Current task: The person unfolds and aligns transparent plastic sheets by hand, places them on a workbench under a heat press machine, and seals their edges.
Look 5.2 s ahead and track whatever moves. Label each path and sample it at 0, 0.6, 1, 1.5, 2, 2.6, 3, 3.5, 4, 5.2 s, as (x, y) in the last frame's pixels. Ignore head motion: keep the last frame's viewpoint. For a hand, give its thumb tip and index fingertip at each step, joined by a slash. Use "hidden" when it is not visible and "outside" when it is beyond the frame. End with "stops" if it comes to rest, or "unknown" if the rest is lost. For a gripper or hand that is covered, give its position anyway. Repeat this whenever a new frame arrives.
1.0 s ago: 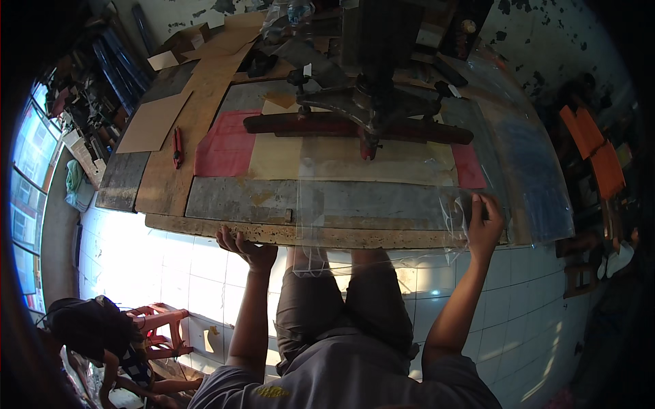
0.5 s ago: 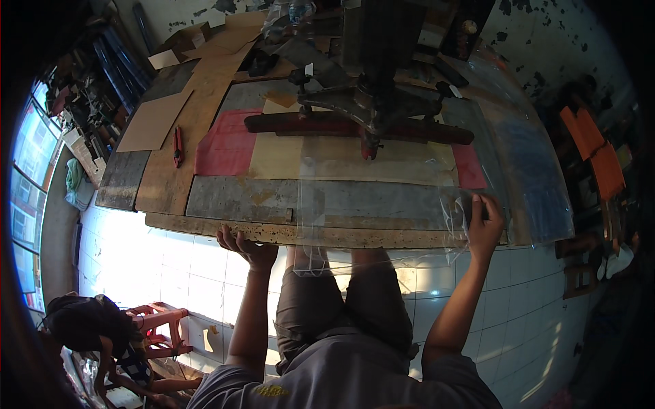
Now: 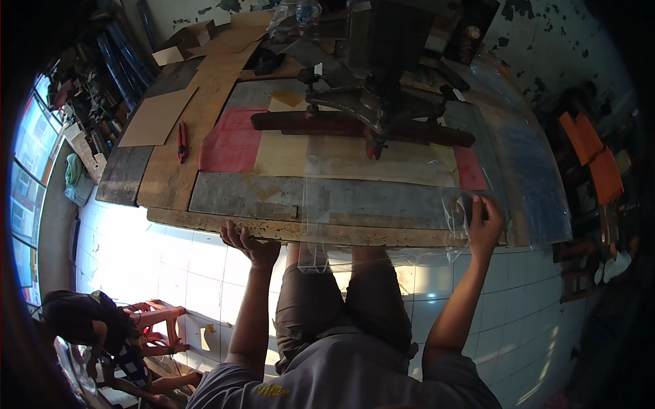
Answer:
transparent plastic sheet: (382, 200) (390, 191) (387, 202) (415, 218) (411, 235) (376, 239) (375, 206) (378, 213) (382, 210) (381, 206)
left hand: (278, 226)/(243, 225) (277, 225)/(255, 221) (270, 231)/(250, 220) (334, 211)/(318, 177) (335, 215)/(324, 175) (310, 182)/(310, 172) (309, 155)/(308, 145) stops
right hand: (477, 198)/(477, 197) (467, 176)/(464, 174) (460, 175)/(456, 174) (509, 235)/(504, 224) (520, 233)/(512, 223) (452, 190)/(446, 177) (443, 165)/(434, 154) (446, 166)/(437, 155) stops

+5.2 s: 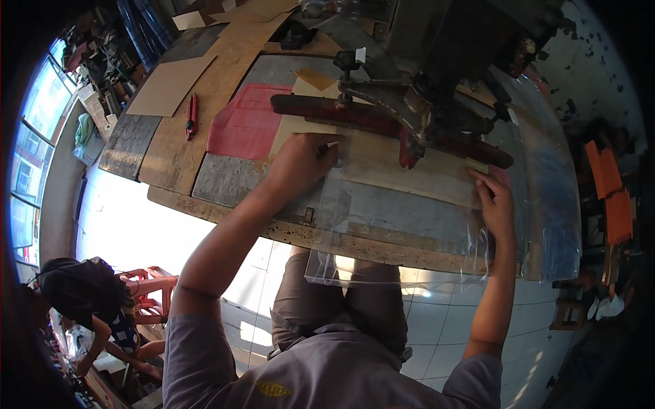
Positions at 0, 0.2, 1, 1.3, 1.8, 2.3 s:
left hand: (337, 149)/(335, 138) (332, 154)/(333, 143) (295, 218)/(244, 222) (278, 227)/(243, 217) (284, 222)/(243, 221) (288, 213)/(243, 214)
right hand: (480, 181)/(473, 170) (483, 184)/(478, 175) (475, 272)/(495, 258) stops

